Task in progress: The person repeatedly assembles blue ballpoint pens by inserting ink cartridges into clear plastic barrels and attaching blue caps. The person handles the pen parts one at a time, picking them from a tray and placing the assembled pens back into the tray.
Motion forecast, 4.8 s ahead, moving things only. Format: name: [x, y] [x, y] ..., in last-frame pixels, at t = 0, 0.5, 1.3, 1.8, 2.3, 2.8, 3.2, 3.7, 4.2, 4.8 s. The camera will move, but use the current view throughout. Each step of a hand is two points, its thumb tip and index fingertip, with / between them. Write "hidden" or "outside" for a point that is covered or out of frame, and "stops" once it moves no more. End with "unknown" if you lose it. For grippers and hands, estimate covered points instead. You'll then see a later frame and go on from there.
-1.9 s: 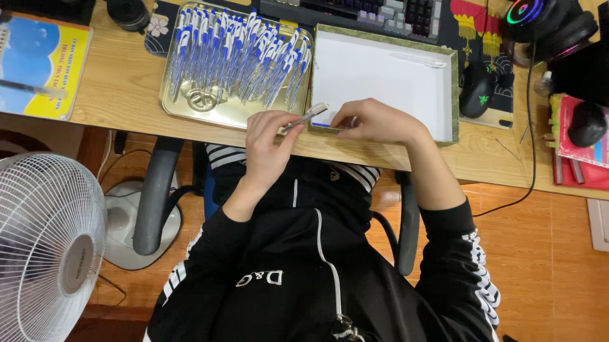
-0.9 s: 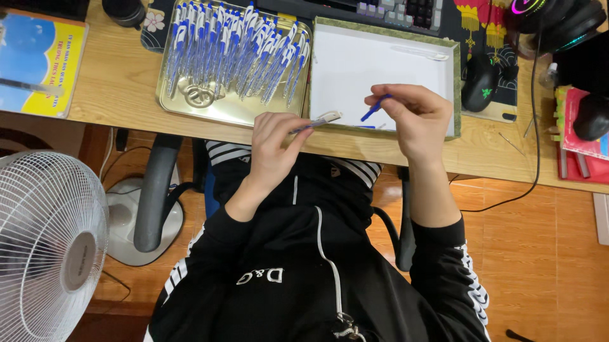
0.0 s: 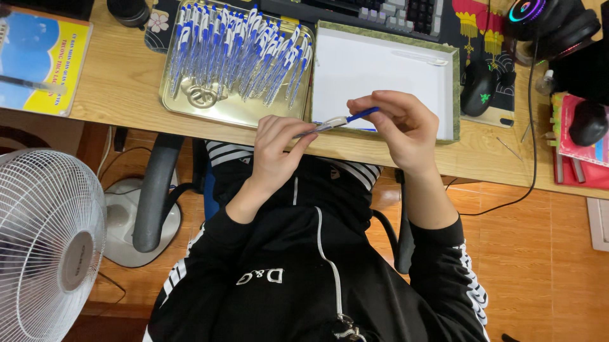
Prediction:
clear pen barrel with white clip: [317, 128] [317, 128] [344, 136] [343, 142] [342, 143] [336, 140] [293, 98] hidden hidden hidden
blue pen cap: [363, 114] [345, 113] hidden hidden hidden hidden hidden hidden hidden hidden
clear pen barrel with white clip: [422, 59] [422, 59] [422, 59] [422, 59] [422, 59] [422, 59] [422, 59] [422, 59] [422, 59] [358, 83]
left hand: [315, 133]/[315, 125] [315, 135]/[313, 127] [321, 140]/[321, 130] [316, 135]/[317, 131] [314, 136]/[315, 130] [317, 137]/[317, 129] [274, 106]/[270, 96] [243, 77]/[243, 71] [327, 126]/[333, 121] [328, 123]/[333, 109]
right hand: [372, 114]/[374, 92] [347, 120]/[348, 107] [358, 139]/[362, 132] [345, 155]/[373, 107] [345, 146]/[350, 141] [341, 144]/[350, 136] [353, 134]/[371, 102] [369, 120]/[370, 111] [360, 131]/[357, 122] [372, 92]/[365, 81]

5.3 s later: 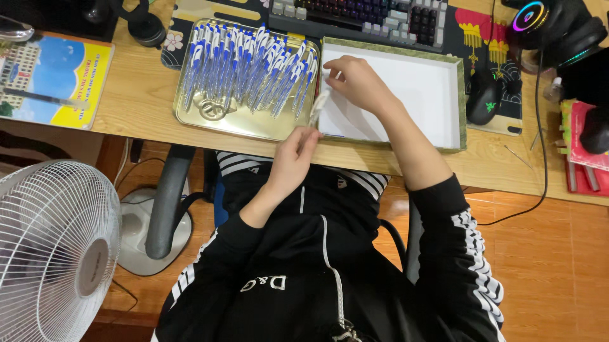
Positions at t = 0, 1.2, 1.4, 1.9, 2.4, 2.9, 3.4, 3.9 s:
clear pen barrel with white clip: [315, 114] [318, 148] [317, 147] [331, 152] [330, 150] [326, 158] [322, 155] [317, 142]
thin blue ink cartridge: hidden hidden hidden hidden [432, 125] [392, 117] [344, 139] hidden
left hand: [315, 136]/[321, 135] [319, 147]/[323, 151] [318, 145]/[322, 151] [331, 150]/[333, 157] [331, 150]/[332, 153] [331, 159]/[340, 141] [331, 157]/[335, 138] [324, 145]/[327, 128]
right hand: [329, 78]/[324, 70] [337, 142]/[335, 137] [335, 146]/[330, 138] [422, 164]/[418, 146] [432, 137]/[429, 128] [387, 122]/[429, 84] [346, 153]/[353, 106] [340, 152]/[338, 143]

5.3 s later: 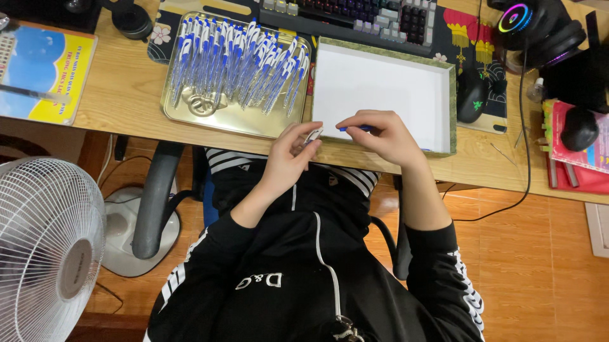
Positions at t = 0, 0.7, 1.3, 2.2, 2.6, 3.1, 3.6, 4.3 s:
clear pen barrel with white clip: [307, 140] [309, 150] [311, 152] [310, 155] [312, 155] [312, 150] [324, 145] [319, 141]
blue pen cap: [354, 128] [343, 143] [341, 142] [340, 145] [336, 146] [324, 144] [335, 140] hidden
left hand: [318, 142]/[321, 124] [324, 148]/[328, 136] [325, 150]/[330, 139] [321, 150]/[327, 143] [325, 153]/[327, 145] [319, 147]/[322, 140] [327, 151]/[333, 135] [322, 150]/[325, 129]
right hand: [347, 130]/[339, 128] [336, 145]/[329, 142] [337, 143]/[331, 141] [341, 146]/[354, 141] [332, 148]/[343, 143] [325, 145]/[328, 143] [330, 145]/[332, 127] [339, 141]/[333, 125]

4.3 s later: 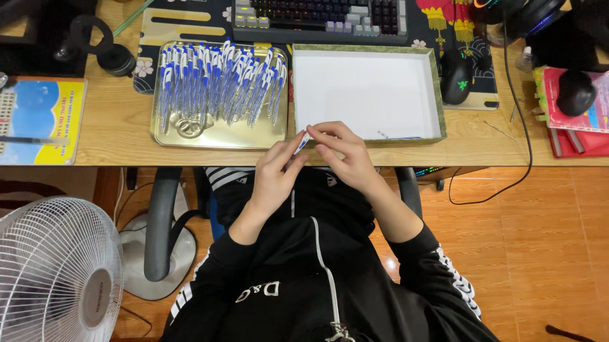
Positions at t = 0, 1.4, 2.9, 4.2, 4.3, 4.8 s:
left hand: [305, 155]/[302, 134] [336, 140]/[331, 135] [327, 131]/[326, 121] [322, 143]/[324, 136] [322, 145]/[322, 134] [321, 145]/[319, 143]
right hand: [317, 144]/[309, 129] [348, 143]/[349, 134] [373, 151]/[372, 139] [359, 151]/[355, 141] [357, 153]/[350, 142] [341, 151]/[334, 139]

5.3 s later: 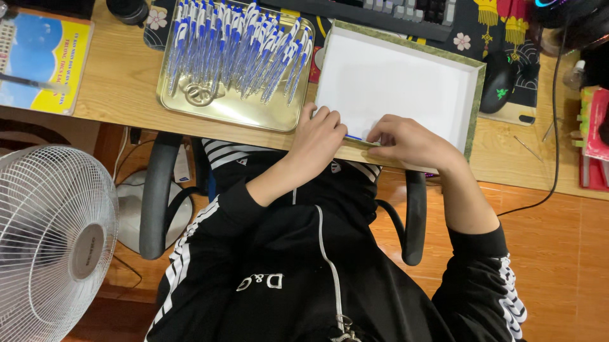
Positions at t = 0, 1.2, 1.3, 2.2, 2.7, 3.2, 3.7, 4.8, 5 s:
blue pen cap: [353, 137] [346, 132] [347, 132] [345, 111] [341, 121] hidden hidden [329, 131] [329, 131]
thin blue ink cartridge: hidden [371, 139] [388, 139] [440, 118] hidden hidden hidden hidden hidden
left hand: [340, 141]/[337, 135] [347, 138]/[341, 134] [349, 136]/[341, 135] [346, 114]/[345, 109] [345, 118]/[347, 113] [340, 142]/[335, 136] [339, 144]/[337, 135] [283, 56]/[280, 47] [280, 54]/[280, 36]
right hand: [371, 154]/[371, 142] [383, 148]/[383, 143] [400, 147]/[399, 143] [448, 134]/[446, 121] [448, 148]/[433, 146] [366, 59]/[360, 58] [335, 67]/[334, 55] [588, 84]/[570, 98] [523, 135]/[532, 140]

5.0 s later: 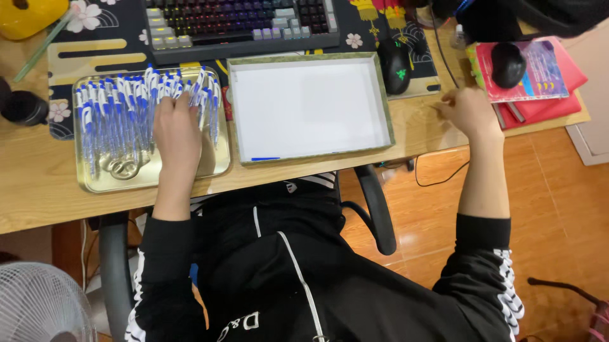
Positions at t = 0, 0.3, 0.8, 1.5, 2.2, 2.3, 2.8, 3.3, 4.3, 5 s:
blue and white ballpoint pen: [193, 95] [168, 95] [211, 127] [232, 141] [229, 148] [232, 145] [242, 161] [244, 163] [233, 152] [244, 122]
thin metal pin: [439, 113] [433, 110] [385, 109] [230, 141] [266, 137] [271, 137] [296, 135] hidden hidden hidden
left hand: [191, 108]/[185, 92] [183, 115]/[176, 108] [226, 133]/[198, 106] [260, 148]/[211, 118] [243, 147]/[222, 139] [245, 147]/[222, 136] [259, 160]/[248, 139] [260, 161]/[255, 151] [242, 154]/[232, 148] [255, 123]/[235, 121]
right hand: [434, 105]/[443, 106] [440, 115]/[448, 114] [378, 106]/[380, 109] [248, 148]/[253, 151] [244, 151]/[245, 156] [245, 148]/[248, 150] [289, 136]/[275, 142] [267, 149]/[268, 147] [252, 141]/[250, 139] [266, 126]/[262, 123]

